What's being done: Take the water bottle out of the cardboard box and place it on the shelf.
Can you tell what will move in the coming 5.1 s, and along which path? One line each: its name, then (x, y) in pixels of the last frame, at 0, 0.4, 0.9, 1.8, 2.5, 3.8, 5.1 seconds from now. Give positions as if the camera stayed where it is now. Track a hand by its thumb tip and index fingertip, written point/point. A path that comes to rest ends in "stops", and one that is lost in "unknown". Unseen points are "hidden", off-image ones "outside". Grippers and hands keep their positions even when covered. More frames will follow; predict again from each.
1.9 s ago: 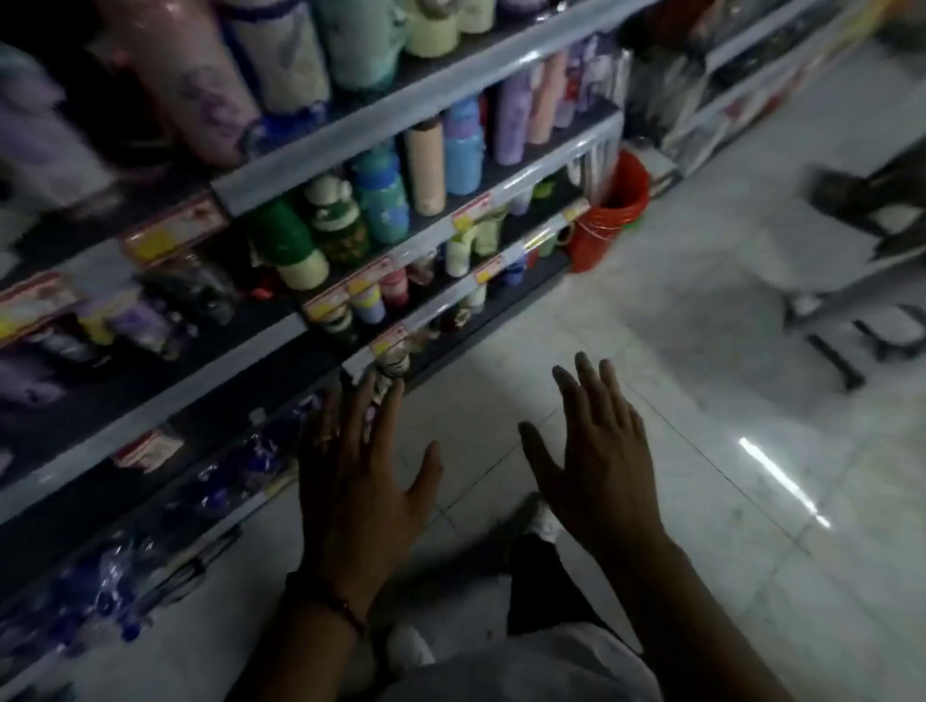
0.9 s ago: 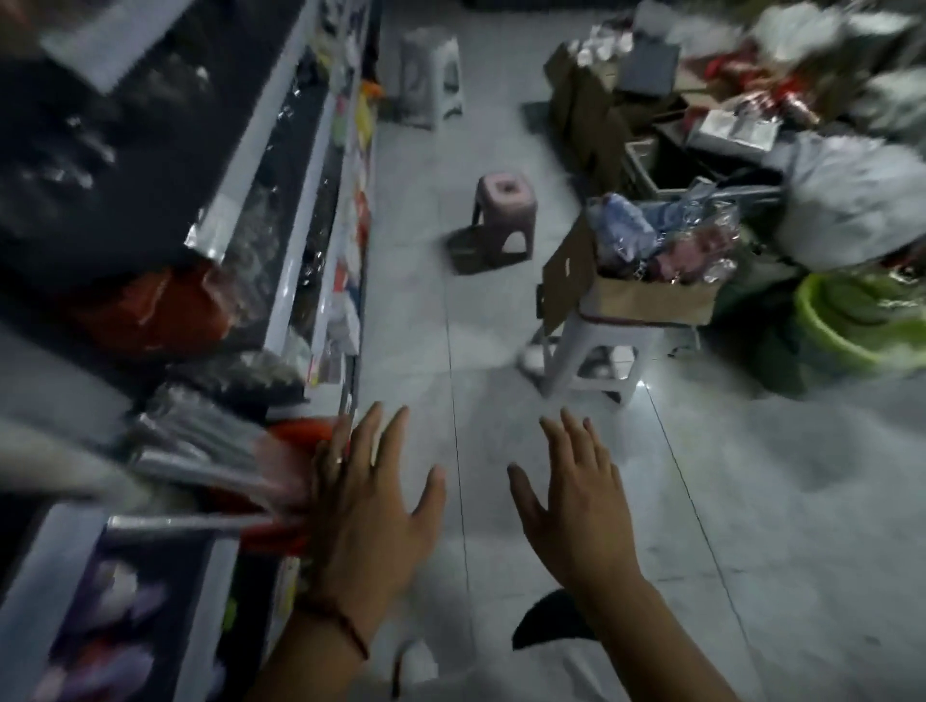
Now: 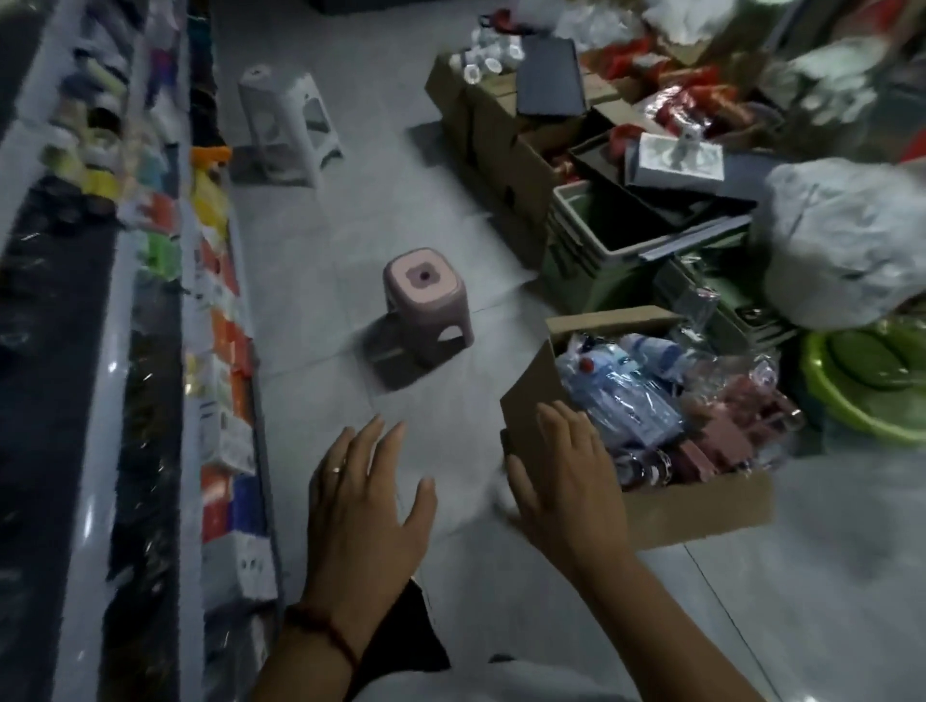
clear bottle with blue lettered sleeve: (663, 359) (663, 359) (663, 359) (691, 368) (706, 327) outside hidden
wrapped blue bottle with red button: (625, 397) (625, 397) (625, 397) (643, 382) (682, 385) outside hidden
left hand: (427, 481)/(401, 430) (440, 289)/(439, 249) (544, 272)/(559, 249) (669, 334)/(689, 326) (692, 336)/(748, 306) outside unknown
right hand: (511, 458)/(540, 411) (515, 310)/(559, 286) (600, 343)/(642, 335) (620, 378)/(665, 390) (654, 378)/(710, 403) outside unknown

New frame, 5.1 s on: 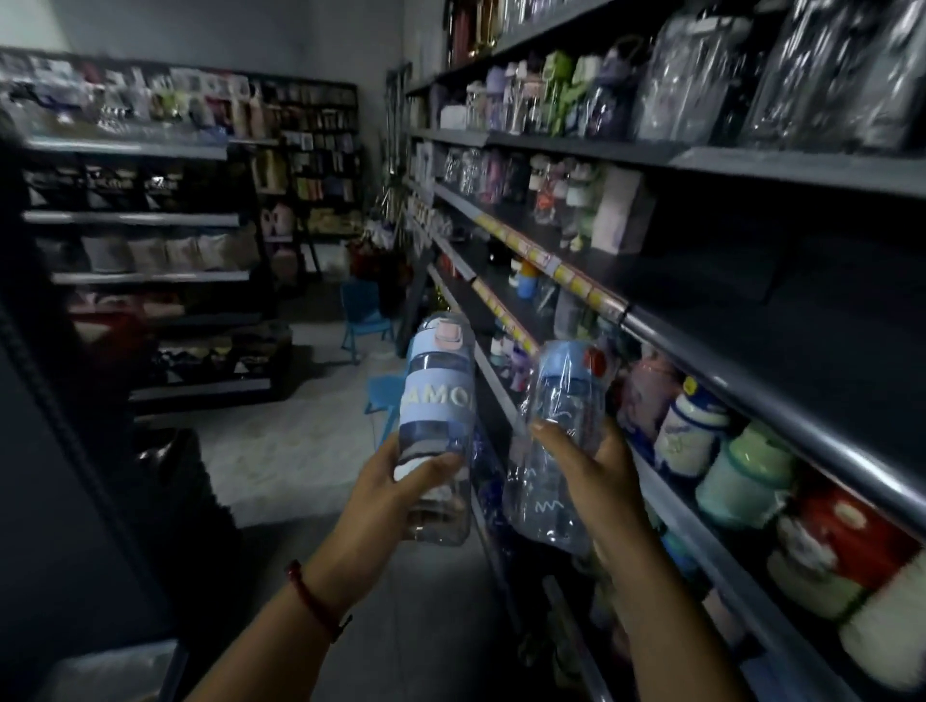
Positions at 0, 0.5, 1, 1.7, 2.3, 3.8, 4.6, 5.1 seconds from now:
clear bottle with blue lettered sleeve: (435, 428) (464, 273) (520, 242) (605, 220) (643, 228) (605, 199) hidden hidden
wrapped blue bottle with red button: (558, 446) (550, 298) (574, 256) (651, 230) (666, 232) (623, 209) hidden hidden
left hand: (455, 459)/(449, 442) (466, 284)/(472, 283) (522, 240)/(519, 249) (604, 203)/(615, 222) (631, 240)/(646, 220) (585, 248)/(600, 237) (462, 696)/outside unknown
right hand: (534, 417)/(562, 395) (533, 276)/(553, 279) (580, 221)/(582, 237) (657, 204)/(665, 218) (659, 228)/(692, 229) (618, 265)/(646, 252) outside unknown

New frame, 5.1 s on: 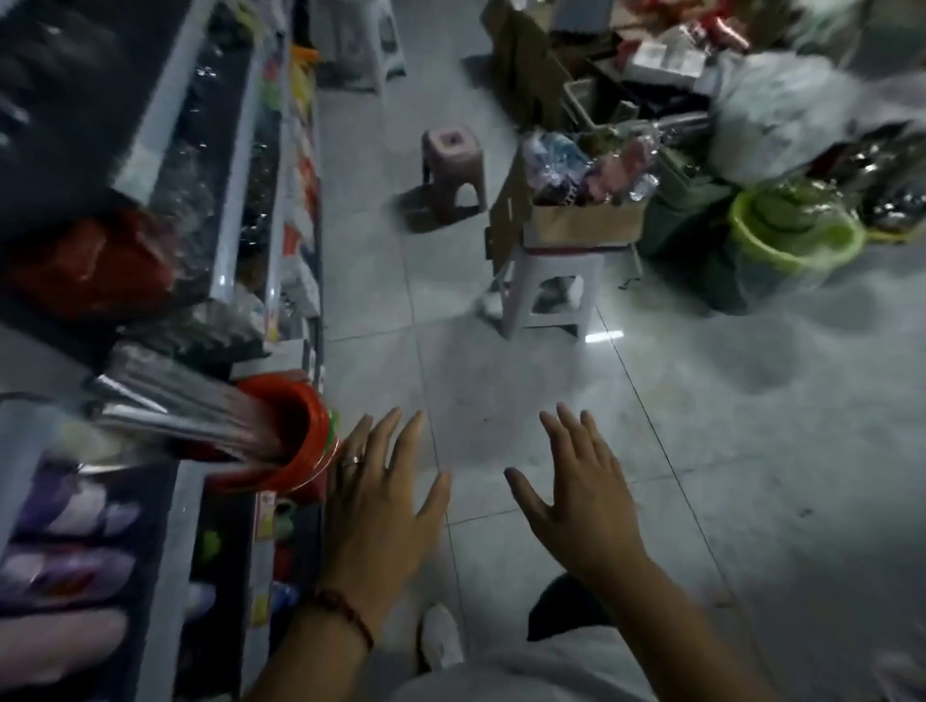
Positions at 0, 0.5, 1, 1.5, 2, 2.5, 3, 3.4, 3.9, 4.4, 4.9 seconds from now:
clear bottle with black lettered sleeve: hidden (556, 192) (556, 192) (556, 192) (561, 181) (572, 126) (609, 56) (678, 78) (885, 209) outside hidden
pink bottle with pink sleeve: (613, 174) (613, 174) (613, 174) (613, 174) (616, 166) (646, 105) (679, 46) (714, 111) (886, 273) outside hidden
left hand: (442, 471)/(413, 416) (493, 249)/(466, 210) (540, 149)/(528, 121) (570, 156)/(563, 147) (569, 162)/(552, 164) (574, 102)/(568, 115) (615, 32)/(615, 66) (659, 51)/(672, 84) (839, 170)/(880, 212) outside unknown
right hand: (509, 465)/(546, 405) (526, 227)/(555, 194) (565, 137)/(590, 117) (603, 155)/(606, 137) (628, 161)/(625, 153) (643, 85)/(645, 113) (673, 19)/(670, 58) (705, 87)/(717, 111) (884, 217)/(917, 273) outside unknown

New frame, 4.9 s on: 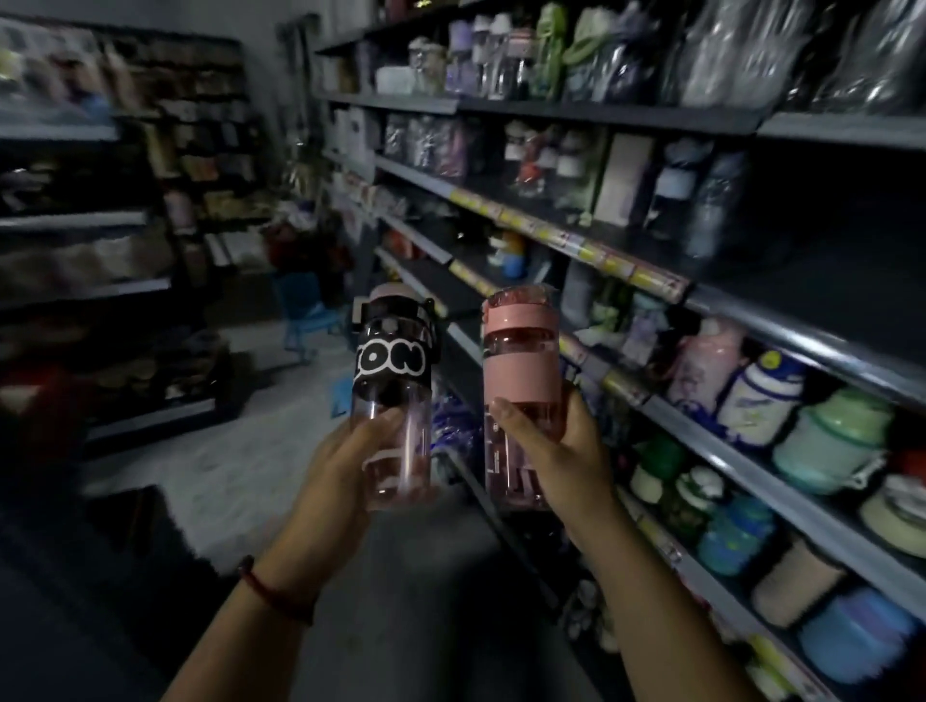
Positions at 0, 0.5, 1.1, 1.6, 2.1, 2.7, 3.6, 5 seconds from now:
clear bottle with black lettered sleeve: (394, 395) (512, 263) (603, 206) (633, 197) (647, 202) (654, 200) hidden hidden
pink bottle with pink sleeve: (522, 398) (594, 270) (679, 219) (693, 213) (692, 211) (688, 209) hidden hidden
left hand: (397, 419)/(418, 419) (521, 259)/(519, 275) (590, 214)/(593, 213) (613, 208)/(628, 198) (625, 223)/(637, 200) (626, 227)/(642, 206) (566, 505)/(605, 486) unknown
right hand: (493, 402)/(523, 381) (585, 248)/(600, 245) (660, 208)/(675, 203) (673, 207)/(691, 198) (659, 222)/(691, 204) (656, 215)/(684, 208) (570, 553)/(622, 572) unknown

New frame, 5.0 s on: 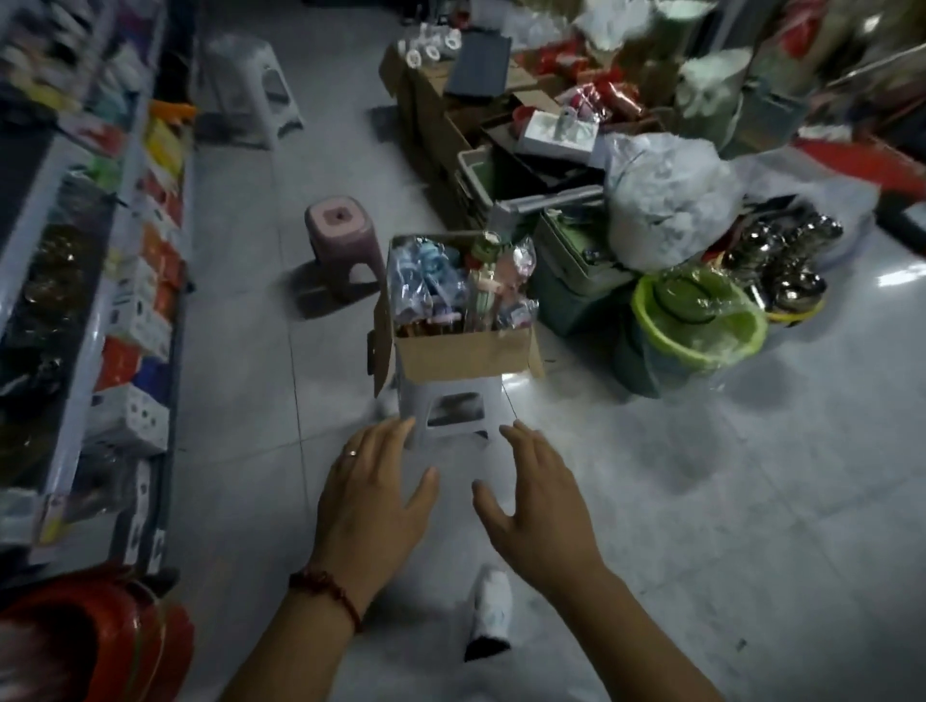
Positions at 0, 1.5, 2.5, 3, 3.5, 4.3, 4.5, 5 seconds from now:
wrapped clear bottle with pale blue lid: (408, 287) (406, 246) (397, 205) (338, 312) outside hidden hidden hidden
clear bottle with turquoise lid: (443, 282) (431, 239) (440, 184) (375, 260) outside hidden hidden hidden
left hand: (435, 469)/(405, 418) (432, 292)/(396, 268) (402, 232)/(407, 256) (364, 326)/(336, 351) outside unknown
right hand: (476, 476)/(506, 420) (432, 279)/(450, 258) (444, 198)/(438, 225) (367, 281)/(364, 298) outside unknown

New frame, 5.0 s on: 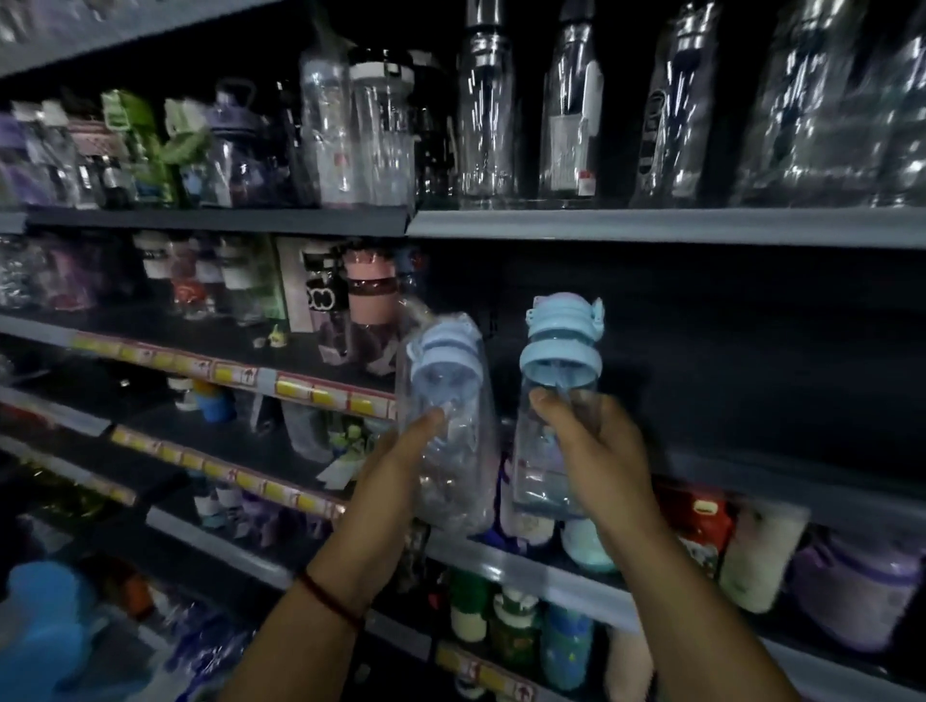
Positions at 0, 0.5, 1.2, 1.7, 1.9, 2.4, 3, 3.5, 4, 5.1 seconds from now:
wrapped clear bottle with pale blue lid: (447, 423) (457, 326) (498, 311) (501, 311) (497, 311) (496, 311) (492, 304) (492, 304) hidden hidden
clear bottle with turquoise lid: (558, 405) (510, 315) (549, 305) (543, 306) (543, 307) (545, 307) (547, 304) (547, 304) hidden hidden
left hand: (440, 405)/(455, 417) (465, 318)/(478, 332) (505, 336)/(500, 306) (498, 343)/(496, 303) (496, 342)/(497, 299) (494, 341)/(496, 301) (485, 343)/(470, 316) (467, 460)/(470, 434) outside unknown
right hand: (537, 387)/(544, 400) (519, 308)/(530, 313) (545, 325)/(552, 316) (538, 327)/(556, 310) (536, 327)/(563, 311) (531, 342)/(568, 316) (538, 351)/(571, 336) (526, 446)/(540, 428) outside unknown

